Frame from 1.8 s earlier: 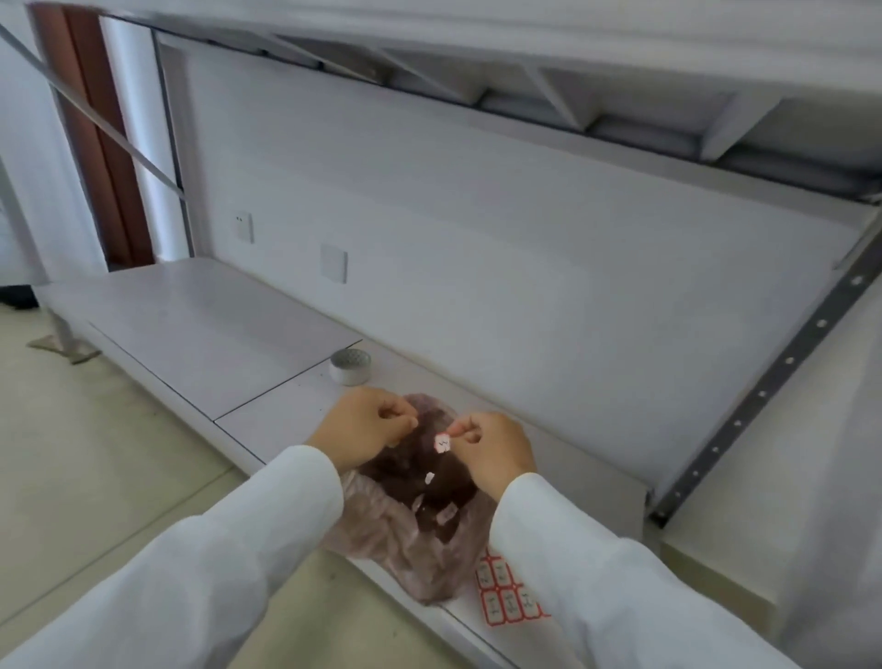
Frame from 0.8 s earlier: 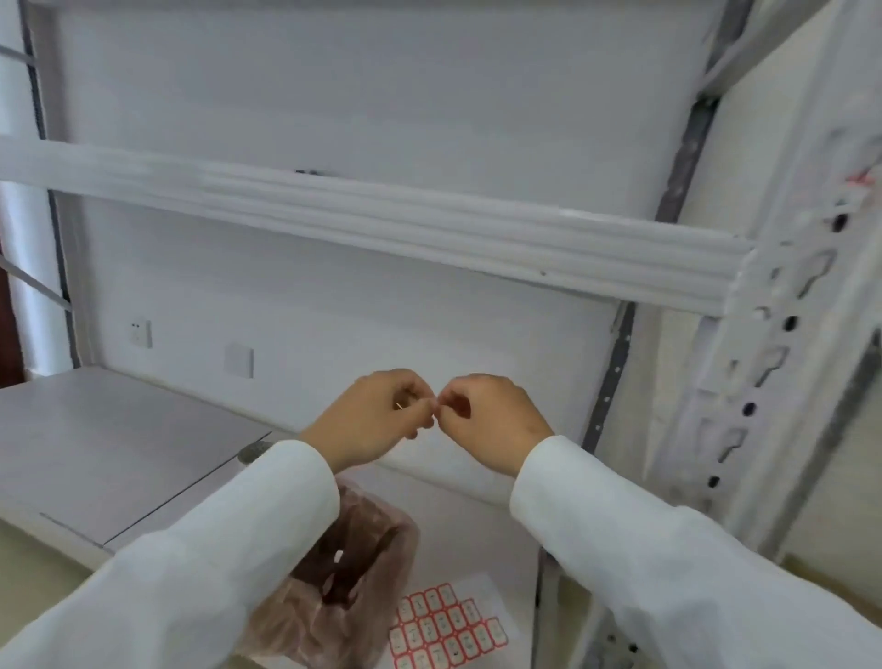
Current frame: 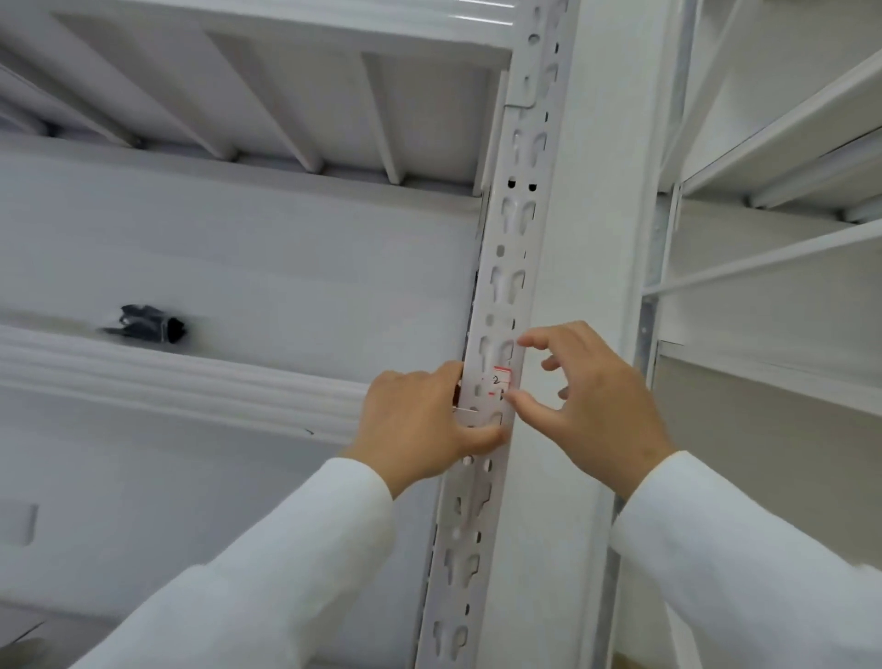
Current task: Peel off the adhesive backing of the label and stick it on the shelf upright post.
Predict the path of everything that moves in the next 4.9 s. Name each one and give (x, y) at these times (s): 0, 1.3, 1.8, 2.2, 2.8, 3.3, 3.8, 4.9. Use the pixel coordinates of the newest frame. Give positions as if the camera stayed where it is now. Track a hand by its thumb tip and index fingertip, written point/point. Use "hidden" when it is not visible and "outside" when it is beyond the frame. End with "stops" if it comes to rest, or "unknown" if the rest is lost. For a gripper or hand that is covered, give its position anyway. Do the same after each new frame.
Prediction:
right hand: (507, 386)/(516, 344) (502, 387)/(504, 383) (502, 381)/(500, 383) (506, 378)/(503, 379) (492, 386)/(505, 293) (499, 365)/(490, 297) (535, 340)/(513, 311) (500, 367)/(504, 321)

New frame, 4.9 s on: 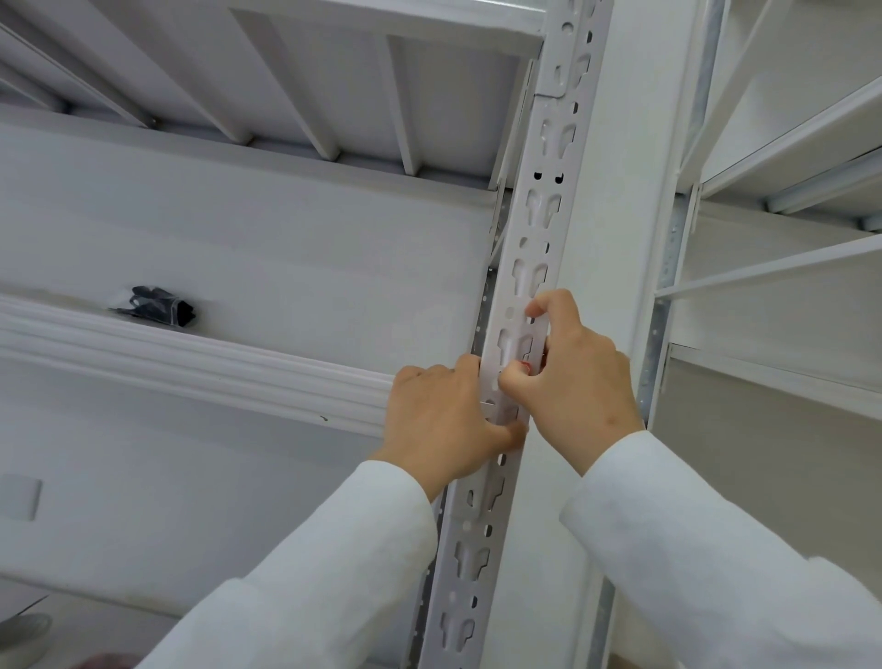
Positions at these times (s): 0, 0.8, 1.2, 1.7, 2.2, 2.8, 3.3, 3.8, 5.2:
right hand: (518, 361)/(524, 314) (546, 365)/(535, 368) (527, 379)/(515, 374) (533, 370)/(529, 375) (530, 360)/(526, 370) (519, 376)/(513, 365) (515, 342)/(516, 346) (526, 377)/(522, 367) (533, 384)/(536, 373)

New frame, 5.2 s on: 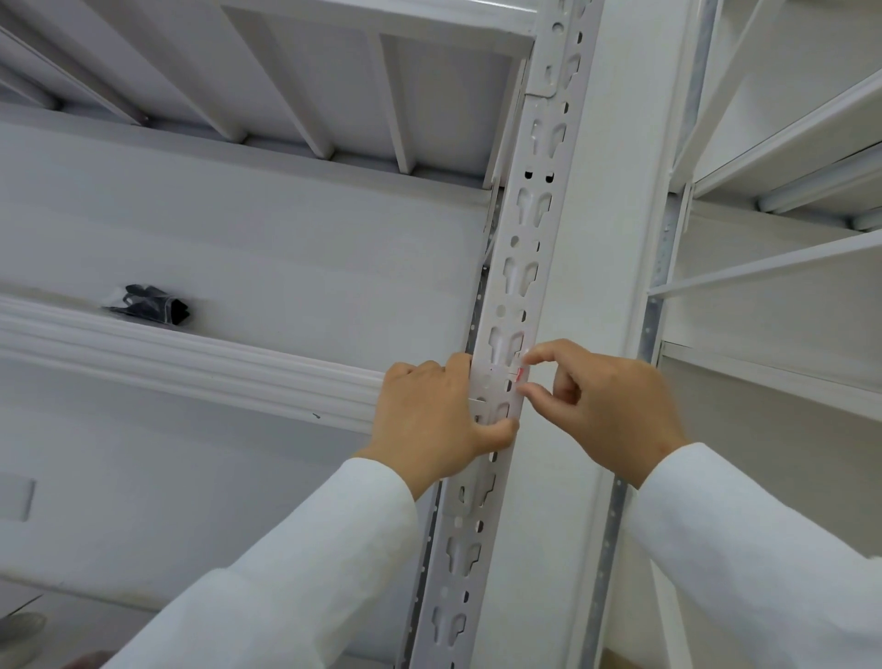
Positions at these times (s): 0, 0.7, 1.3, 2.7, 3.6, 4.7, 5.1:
worn red and white label: (521, 374) (515, 370) (513, 366) hidden hidden hidden (552, 386)
left hand: (514, 402)/(466, 379) (516, 402)/(466, 382) (515, 403)/(465, 378) (517, 399)/(466, 381) (512, 403)/(463, 381) (515, 407)/(463, 388) (530, 362)/(471, 297)
right hand: (523, 381)/(526, 370) (522, 369)/(540, 382) (527, 370)/(538, 376) (512, 358)/(518, 359) (508, 362)/(522, 330) (570, 372)/(545, 358) (565, 383)/(548, 395)

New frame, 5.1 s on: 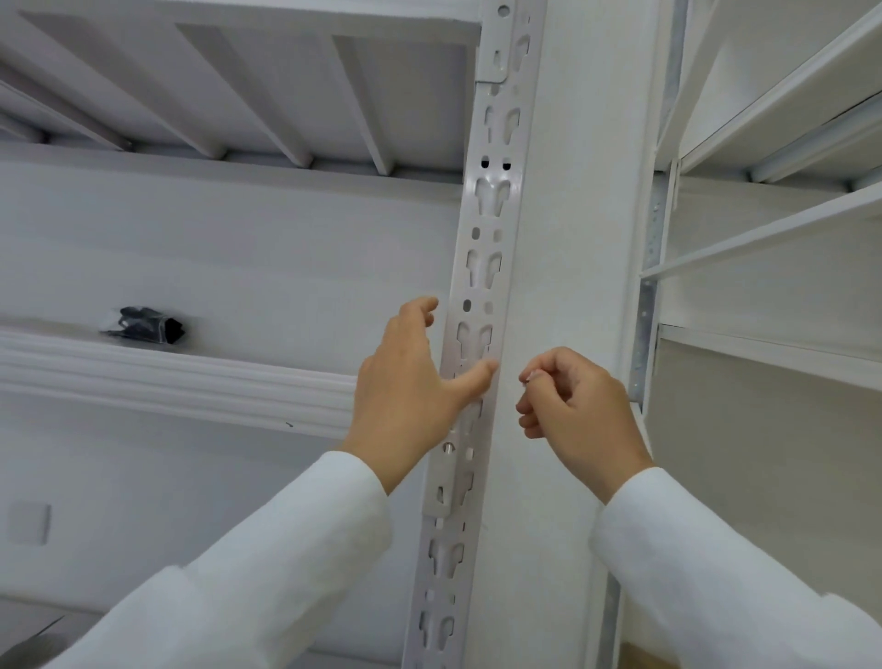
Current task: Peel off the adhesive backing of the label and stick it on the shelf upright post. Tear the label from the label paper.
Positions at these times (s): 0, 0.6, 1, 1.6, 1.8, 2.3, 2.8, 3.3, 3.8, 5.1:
worn red and white label: (525, 378) (514, 386) (507, 391) hidden hidden hidden (499, 391) (498, 393) hidden (149, 558)
left hand: (498, 355)/(437, 293) (495, 352)/(472, 319) (496, 356)/(471, 331) (485, 351)/(453, 330) (477, 355)/(449, 318) (478, 346)/(449, 315) (440, 358)/(458, 359) (483, 361)/(471, 372) (476, 366)/(470, 379) (129, 533)/(135, 552)
right hand: (539, 374)/(521, 387) (521, 372)/(519, 414) (507, 394)/(504, 396) (501, 392)/(492, 401) (499, 391)/(490, 395) (502, 391)/(493, 398) (501, 395)/(494, 403) (501, 396)/(492, 405) (503, 399)/(492, 407) (150, 560)/(141, 564)

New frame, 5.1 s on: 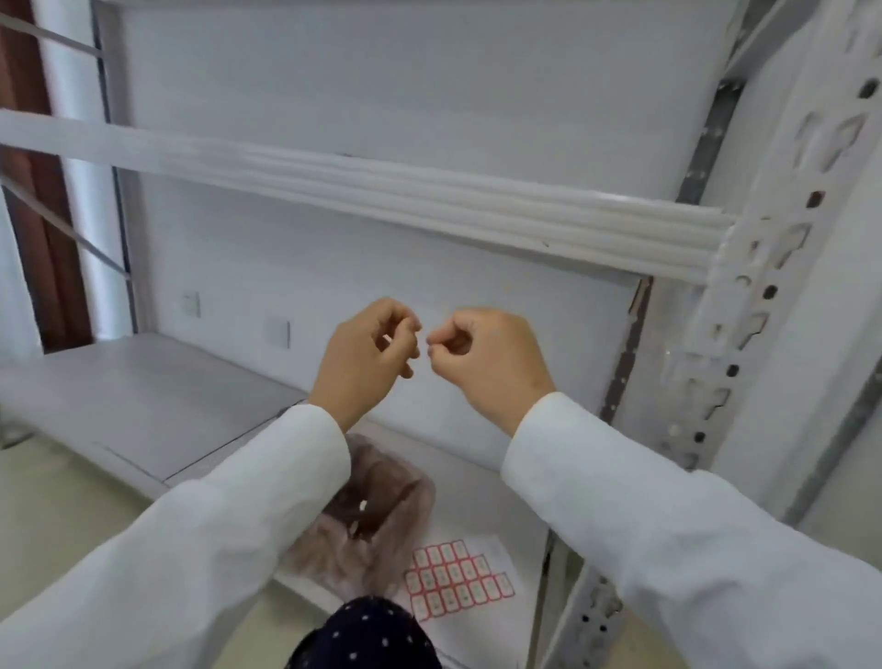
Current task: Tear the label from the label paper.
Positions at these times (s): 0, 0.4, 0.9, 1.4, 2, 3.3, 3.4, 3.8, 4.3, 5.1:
sheet of red-bordered labels: (458, 577) (458, 577) (458, 577) (458, 577) (458, 577) (452, 578) (453, 577) (448, 488) (482, 435) (502, 490)
red-bordered label marked 3-3: hidden hidden hidden hidden hidden hidden hidden hidden (514, 394) (501, 427)
worn red and white label: (429, 342) (395, 415) (371, 470) (375, 458) (377, 458) hidden hidden hidden hidden hidden
left hand: (406, 323)/(418, 336) (365, 427)/(358, 449) (360, 460)/(361, 462) (370, 463)/(373, 469) (378, 461)/(371, 469) (390, 458)/(381, 470) (389, 460)/(381, 473) (434, 446)/(433, 424) (447, 388)/(455, 391) (493, 420)/(495, 422)
right hand: (430, 343)/(423, 346) (378, 438)/(382, 460) (369, 474)/(372, 469) (377, 453)/(371, 468) (382, 462)/(373, 456) (471, 581)/(509, 561) (478, 573)/(495, 572) (457, 472)/(470, 460) (519, 391)/(526, 383) (505, 423)/(490, 422)

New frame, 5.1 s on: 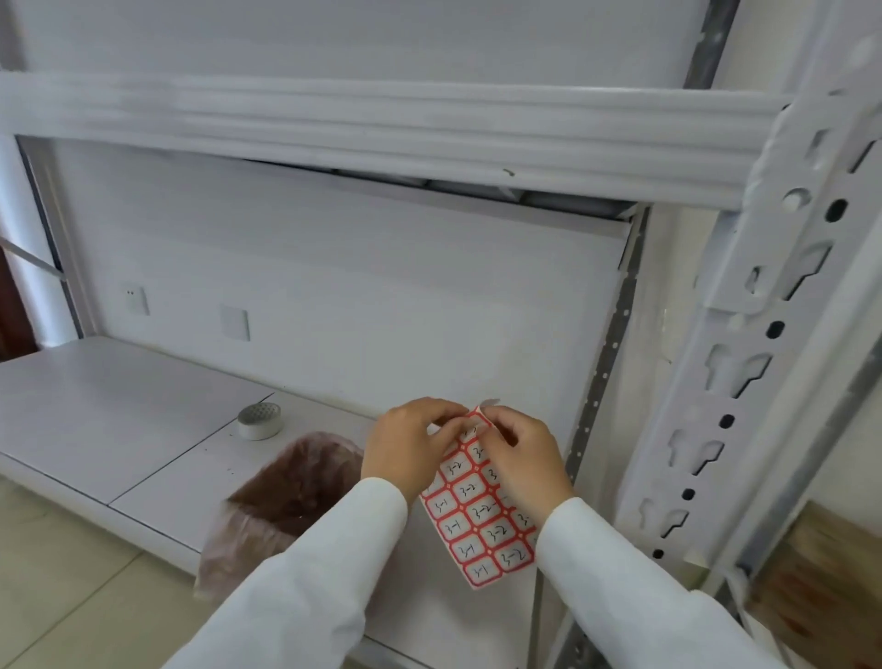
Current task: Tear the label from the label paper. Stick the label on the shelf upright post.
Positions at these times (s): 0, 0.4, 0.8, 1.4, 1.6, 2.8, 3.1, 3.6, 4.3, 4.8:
sheet of red-bordered labels: (475, 508) (472, 525) (456, 526) (452, 550) (415, 585) hidden hidden hidden hidden hidden
red-bordered label marked 3-3: (477, 418) (461, 432) (425, 424) (418, 432) (420, 439) outside outside outside outside (873, 52)
left hand: (466, 411)/(470, 411) (451, 429)/(461, 438) (418, 411)/(424, 425) (414, 424)/(408, 440) (410, 434)/(407, 448) (701, 63)/(701, 136) outside outside/(773, 107) (837, 21)/(805, 93) outside/(773, 110)
right hand: (480, 413)/(463, 412) (467, 432)/(455, 438) (467, 446)/(453, 449) (486, 501)/(484, 502) (483, 487)/(502, 485) outside outside outside outside outside

